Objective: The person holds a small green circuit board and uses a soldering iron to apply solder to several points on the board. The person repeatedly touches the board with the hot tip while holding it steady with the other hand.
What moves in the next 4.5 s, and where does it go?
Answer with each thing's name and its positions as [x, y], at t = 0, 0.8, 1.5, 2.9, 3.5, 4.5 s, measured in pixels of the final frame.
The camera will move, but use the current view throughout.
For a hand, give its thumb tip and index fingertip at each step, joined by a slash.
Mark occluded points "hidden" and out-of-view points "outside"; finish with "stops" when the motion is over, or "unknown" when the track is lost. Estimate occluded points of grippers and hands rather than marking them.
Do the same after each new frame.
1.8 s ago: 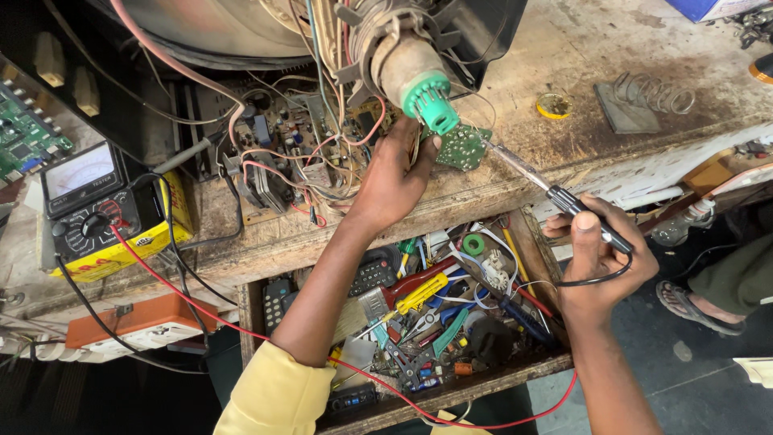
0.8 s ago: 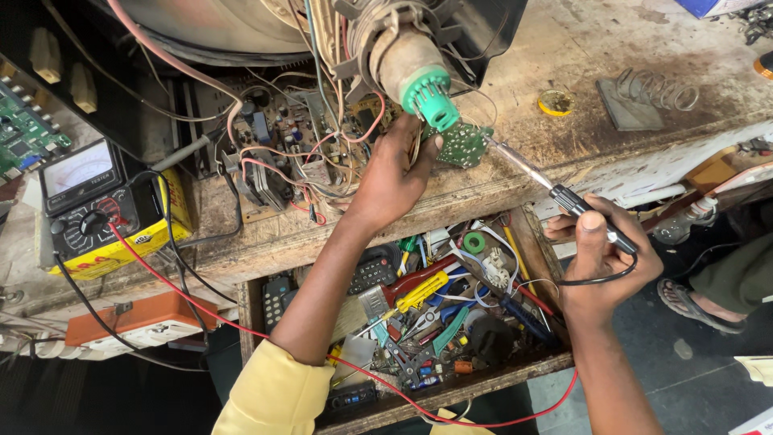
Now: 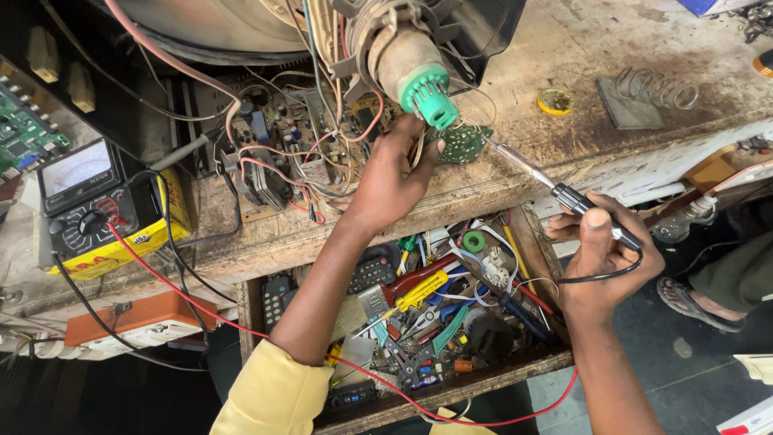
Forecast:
soldering iron with black handle: [563, 192] [573, 191] [641, 118] [574, 171] [571, 170] [563, 175]
small green circuit board: [459, 143] [453, 127] [456, 137] [455, 139] stops
left hand: [441, 144]/[435, 127] [430, 131]/[412, 89] [435, 138]/[424, 106] [431, 134]/[419, 103] [430, 135]/[425, 102] [430, 139]/[435, 112]
right hand: [598, 214]/[587, 203] [618, 192]/[605, 196] [677, 118]/[657, 131] [622, 175]/[602, 174] [618, 175]/[597, 175] [600, 175]/[588, 181]

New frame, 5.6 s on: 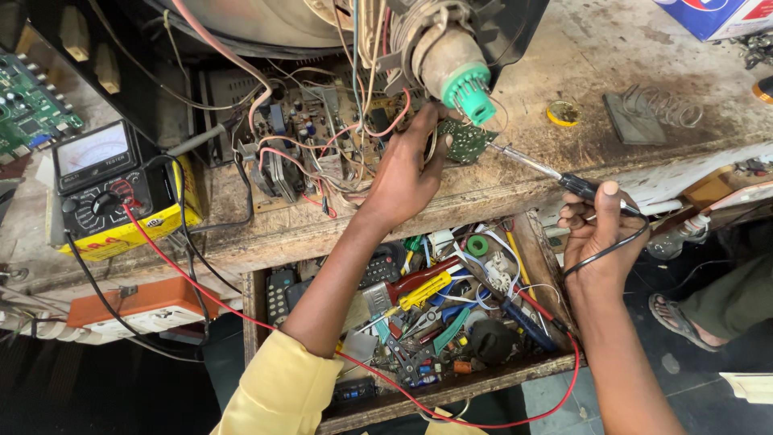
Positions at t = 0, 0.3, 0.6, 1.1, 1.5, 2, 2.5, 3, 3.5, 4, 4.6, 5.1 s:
soldering iron with black handle: [569, 181] [567, 181] [571, 182] [587, 184] [589, 188] [568, 195] [564, 195] [545, 206] [553, 207] stops
small green circuit board: [465, 141] [465, 142] [469, 143] [473, 135] [473, 142] stops
left hand: [444, 142]/[449, 113] [444, 143]/[453, 114] [446, 149]/[458, 122] [449, 143]/[459, 109] [451, 137]/[447, 99] [448, 140]/[442, 102] [452, 139]/[440, 95] [453, 139]/[445, 104] [458, 138]/[460, 118] stops
right hand: [611, 186]/[592, 192] [610, 187]/[590, 192] [615, 188]/[594, 192] [630, 186]/[613, 193] [634, 197]/[618, 198] [605, 211]/[593, 202] [596, 212]/[586, 203] [564, 223]/[569, 215] [573, 222]/[575, 213] stops

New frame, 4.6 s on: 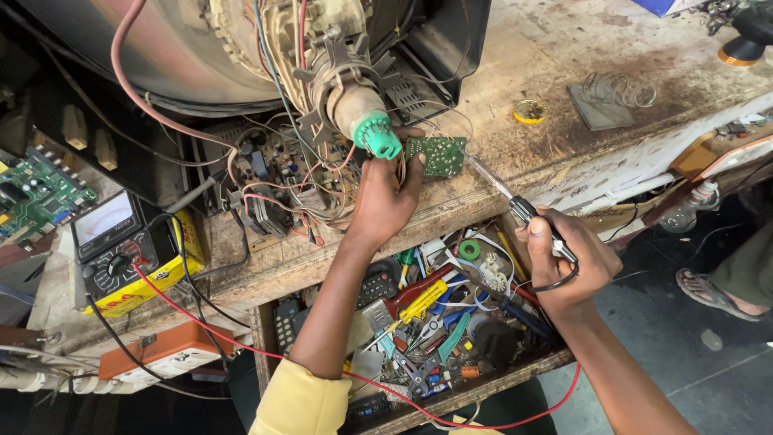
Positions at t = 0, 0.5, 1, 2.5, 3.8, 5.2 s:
soldering iron with black handle: [518, 207] [518, 207] [520, 207] [519, 207] [548, 193] [536, 183]
small green circuit board: [437, 156] [436, 157] [437, 158] [437, 158] [420, 147] [429, 154]
left hand: [420, 157]/[419, 137] [419, 160]/[419, 137] [421, 161]/[421, 141] [422, 168]/[431, 140] [400, 154]/[388, 129] [403, 157]/[399, 131]
right hand: [539, 216]/[542, 207] [540, 216]/[542, 209] [540, 216]/[542, 208] [541, 214]/[542, 213] [583, 192]/[576, 198] [578, 189]/[570, 186]

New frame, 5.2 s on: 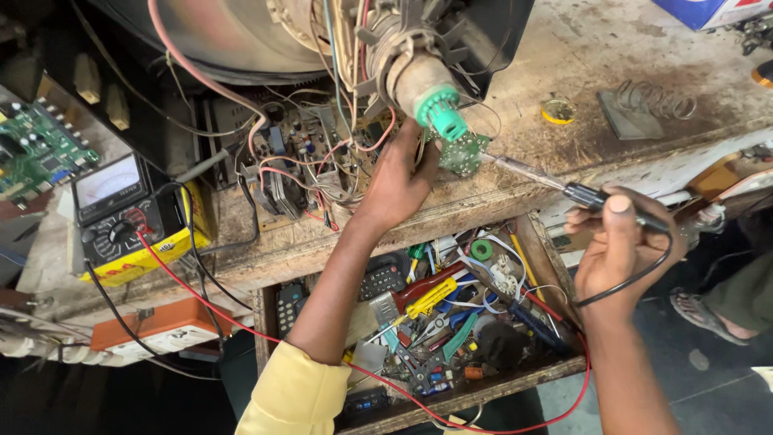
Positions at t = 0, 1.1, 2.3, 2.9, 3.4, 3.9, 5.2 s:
soldering iron with black handle: [572, 191] [572, 187] [557, 191] [551, 191] stops
small green circuit board: [460, 152] [471, 159] stops
left hand: [433, 153]/[431, 126] [471, 138]/[469, 138] [474, 139]/[477, 129] [466, 140]/[471, 129] [467, 140]/[473, 129] [471, 127]/[470, 123] [464, 147]/[467, 137]
right hand: [619, 201]/[607, 197] [610, 195]/[596, 194] [595, 193]/[583, 200] [588, 194]/[577, 202] [586, 194]/[572, 201] [589, 194]/[574, 202] [584, 196]/[568, 202]

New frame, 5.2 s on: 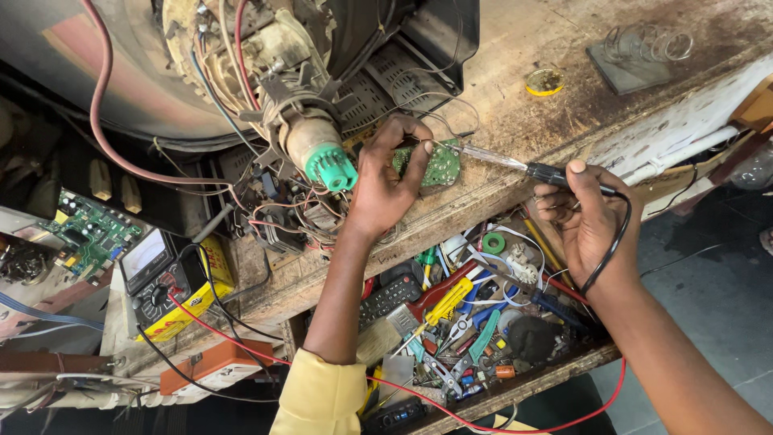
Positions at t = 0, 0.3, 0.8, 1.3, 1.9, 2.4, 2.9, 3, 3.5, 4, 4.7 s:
soldering iron with black handle: [536, 170] [535, 171] [535, 172] [542, 148] [496, 116] [509, 107] [516, 108] [516, 107] [521, 110] [520, 114] [513, 116]
small green circuit board: [435, 164] [435, 164] [437, 167] [434, 163] [439, 172] [439, 171] [459, 171] [460, 170] [457, 172] stops
left hand: [427, 148]/[426, 138] [425, 151]/[431, 138] [424, 175]/[436, 164] [423, 174]/[433, 159] [422, 171]/[428, 159] [399, 136]/[400, 126] [448, 176]/[447, 166] [451, 185]/[451, 172] stops
right hand: [577, 167]/[564, 176] [576, 168]/[564, 175] [578, 169]/[565, 177] [584, 171]/[572, 141] [445, 202]/[476, 137] [454, 192]/[487, 129] [465, 195]/[498, 130] [465, 195]/[497, 131] [464, 195]/[502, 130] [464, 195]/[502, 132] [462, 199]/[497, 136]

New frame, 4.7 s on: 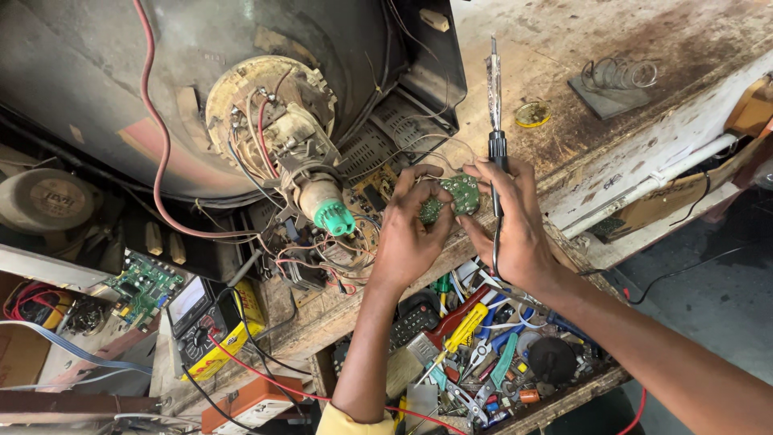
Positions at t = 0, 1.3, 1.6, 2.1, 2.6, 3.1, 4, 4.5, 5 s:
soldering iron with black handle: [498, 140] [532, 155] [535, 169] [542, 209] [536, 208] [535, 207] [530, 209] [537, 205] [537, 206]
small green circuit board: [453, 197] [449, 189] [447, 188] [442, 187] stops
right hand: [463, 217]/[482, 159] [520, 213]/[522, 175] [549, 213]/[540, 181] [586, 217]/[566, 201] [572, 214]/[555, 200] [569, 211]/[551, 201] [561, 218]/[550, 206] [572, 214]/[557, 200] [571, 213]/[557, 201]

